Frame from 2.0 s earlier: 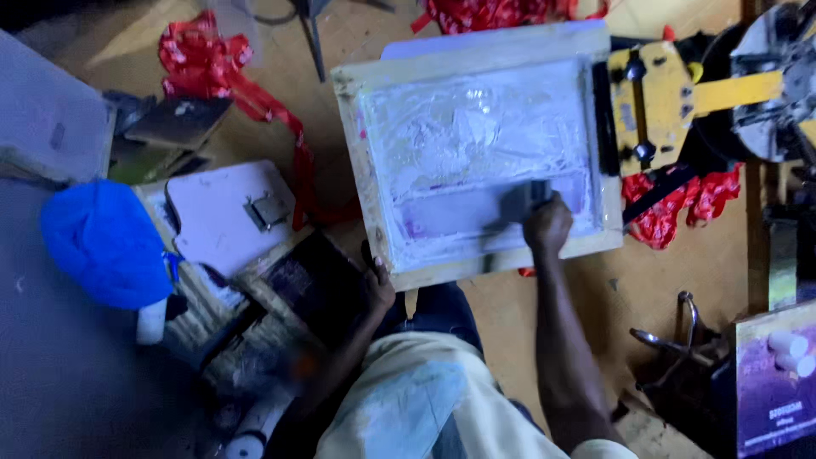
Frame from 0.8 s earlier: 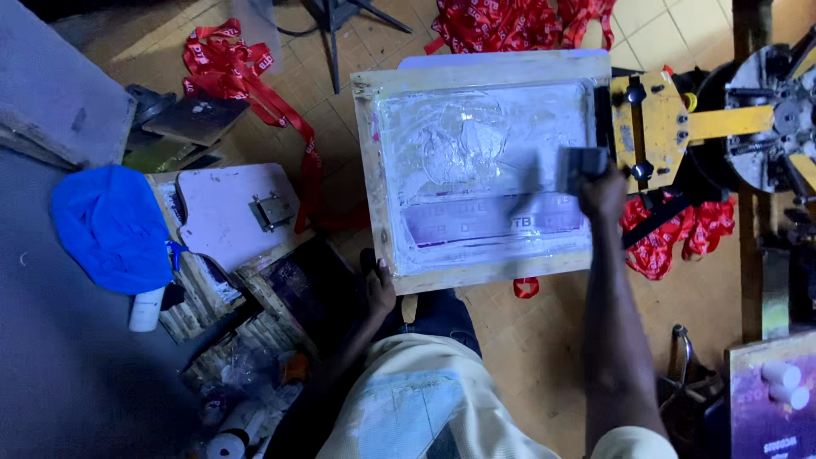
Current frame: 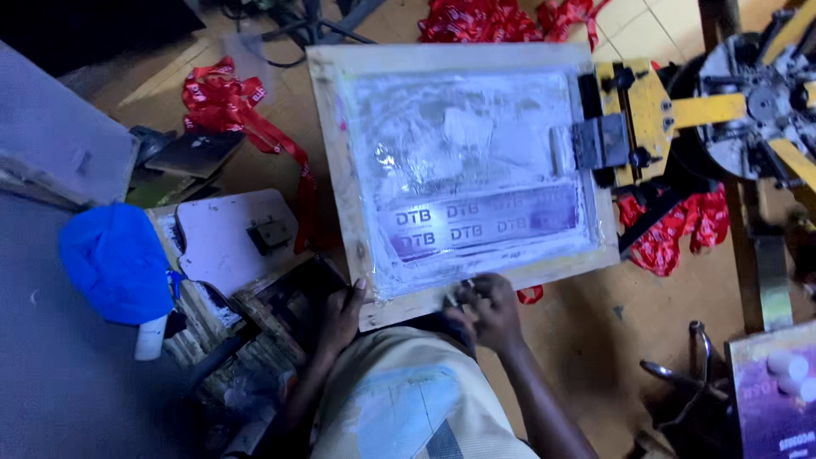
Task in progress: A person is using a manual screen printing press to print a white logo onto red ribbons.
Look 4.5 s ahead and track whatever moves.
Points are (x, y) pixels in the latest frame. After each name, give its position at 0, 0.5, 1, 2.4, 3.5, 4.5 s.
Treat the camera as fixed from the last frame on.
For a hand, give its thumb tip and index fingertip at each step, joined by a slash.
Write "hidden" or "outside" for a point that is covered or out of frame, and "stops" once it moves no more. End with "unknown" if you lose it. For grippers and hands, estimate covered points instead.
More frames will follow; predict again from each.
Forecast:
wooden printing screen frame: (469, 176) (513, 136) (524, 82) (506, 84) stops
red ribbon with white logos: hidden hidden (425, 240) (425, 240) (501, 240) (474, 253)
left hand: (361, 281)/(365, 311) (386, 254)/(382, 279) (385, 272)/(398, 282) (389, 265)/(386, 266) (385, 256)/(385, 258) (270, 284)/(263, 282)
right hand: (455, 310)/(458, 291) (515, 268)/(514, 273) (530, 230)/(555, 218) (582, 227)/(601, 235) (620, 226)/(628, 221) (667, 230)/(668, 250)

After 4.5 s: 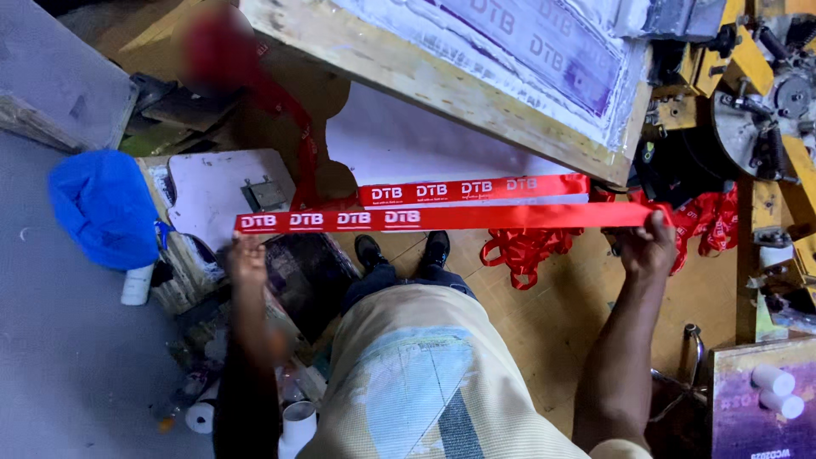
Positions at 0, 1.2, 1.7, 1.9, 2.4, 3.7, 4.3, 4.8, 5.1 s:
red ribbon with white logos: (449, 218) (402, 213) (399, 214) (398, 215) (398, 212) (468, 217) stops
left hand: (243, 233)/(237, 231) (193, 234)/(196, 238) (192, 230)/(193, 235) (189, 227)/(191, 230) (192, 228)/(192, 233) (348, 200)/(350, 205) (351, 204)/(353, 203) (369, 215)/(365, 213) (370, 217)/(366, 218)
right hand: (655, 212)/(655, 233) (580, 199)/(590, 208) (579, 198)/(589, 206) (580, 198)/(589, 206) (576, 193)/(587, 203) (531, 203)/(527, 206) (565, 185)/(550, 204) (587, 180)/(578, 194) (596, 183)/(577, 179)

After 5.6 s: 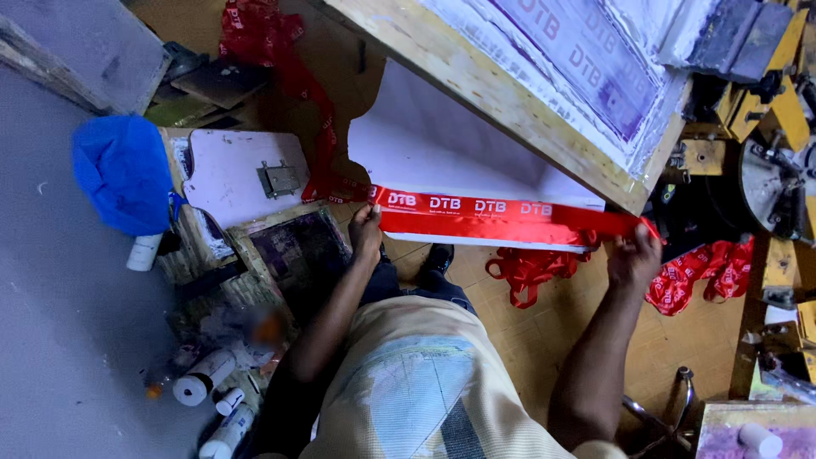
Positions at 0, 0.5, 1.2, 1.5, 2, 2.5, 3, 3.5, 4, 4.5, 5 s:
red ribbon with white logos: (504, 209) (478, 223) (413, 202) (411, 206) (412, 203) (407, 196) (408, 194) (410, 192) (413, 192) (484, 173) (484, 173)
left hand: (382, 203)/(383, 201) (289, 199)/(289, 201) (217, 187)/(225, 180) (209, 196)/(218, 185) (211, 189)/(213, 180) (208, 195)/(209, 188) (207, 188)/(215, 181) (213, 191)/(220, 186) (226, 197)/(232, 193) (353, 189)/(352, 185) (377, 213)/(374, 188)
right hand: (642, 217)/(644, 228) (677, 246)/(672, 245) (607, 219)/(615, 230) (594, 234)/(608, 232) (613, 219)/(620, 232) (615, 216)/(620, 228) (614, 219)/(620, 231) (614, 219)/(620, 232) (611, 216)/(619, 229) (469, 218)/(480, 220) (549, 203)/(562, 197)

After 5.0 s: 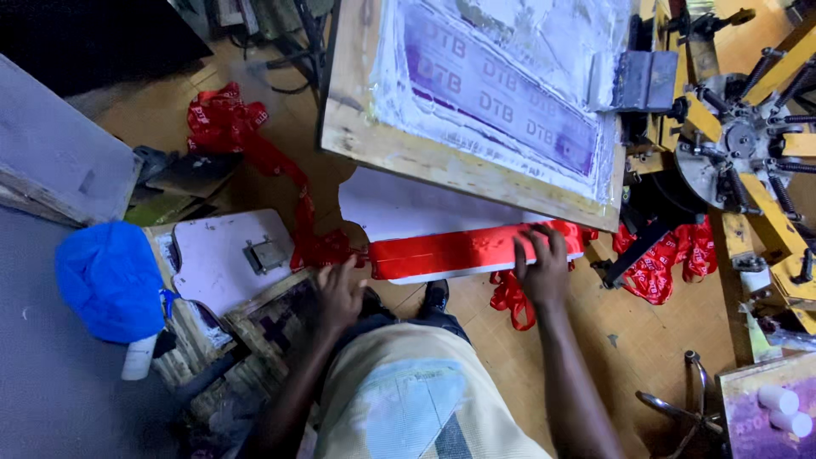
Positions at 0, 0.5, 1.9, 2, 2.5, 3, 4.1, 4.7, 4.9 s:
wooden printing screen frame: (487, 77) (486, 84) (449, 204) (445, 201) (448, 194) (450, 192) (446, 189) (446, 194) (445, 197)
small dark squeegee: (639, 80) (639, 80) (535, 180) (538, 174) (504, 205) (374, 228) (482, 190) (547, 202) (558, 232)
left hand: (366, 280)/(357, 257) (365, 276)/(371, 296) (350, 282)/(353, 293) (347, 277)/(351, 288) stops
right hand: (517, 238)/(526, 231) (533, 205)/(541, 205) (538, 182)/(551, 172) (542, 181)/(551, 174) (513, 210)/(522, 201) (387, 235)/(385, 224) (493, 205)/(486, 189) (549, 204)/(561, 201) (556, 236)/(571, 237)

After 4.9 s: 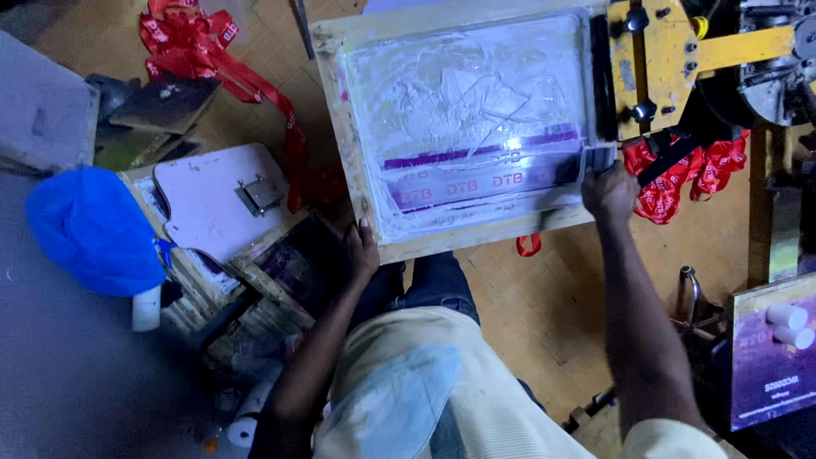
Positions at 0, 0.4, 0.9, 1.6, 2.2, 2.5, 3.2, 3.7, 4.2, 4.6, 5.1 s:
small dark squeegee: (597, 162) (500, 191) (393, 218) (591, 149) (591, 149) (538, 168) (389, 200) (585, 150) (472, 171) (385, 186) (453, 146)
right hand: (591, 166)/(607, 166) (495, 202)/(504, 199) (400, 236)/(411, 214) (583, 162)/(591, 150) (592, 163)/(599, 152) (543, 186)/(549, 180) (402, 207)/(410, 203) (585, 157)/(601, 154) (475, 185)/(481, 178) (394, 215)/(404, 189) (462, 173)/(465, 163)

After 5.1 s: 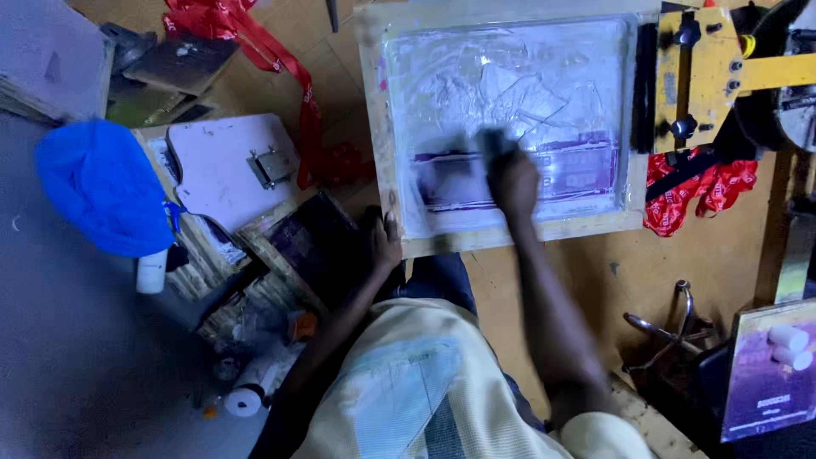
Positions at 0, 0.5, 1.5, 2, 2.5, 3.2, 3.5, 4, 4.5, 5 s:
wooden printing screen frame: (510, 125) (509, 123) (504, 121) (503, 122) (497, 125) (585, 107) (603, 68) (587, 42) (545, 15) (545, 15)
small dark squeegee: (495, 147) (471, 152) (631, 88) (629, 81) (646, 114) outside stops
left hand: (392, 214)/(388, 222) (393, 215)/(386, 220) (387, 214)/(390, 230) (390, 219)/(393, 234) (395, 231)/(388, 245) (417, 219)/(422, 223) (416, 225)/(417, 228) (412, 223)/(403, 239) (410, 211)/(417, 217) (410, 217)/(412, 219)
right hand: (496, 174)/(500, 164) (487, 156)/(475, 137) (616, 90)/(627, 90) (626, 82)/(633, 71) (638, 113)/(663, 94) (570, 272)/(578, 281) (608, 253)/(621, 250) (677, 209)/(689, 205) (660, 190)/(657, 202) (662, 182)/(650, 189)

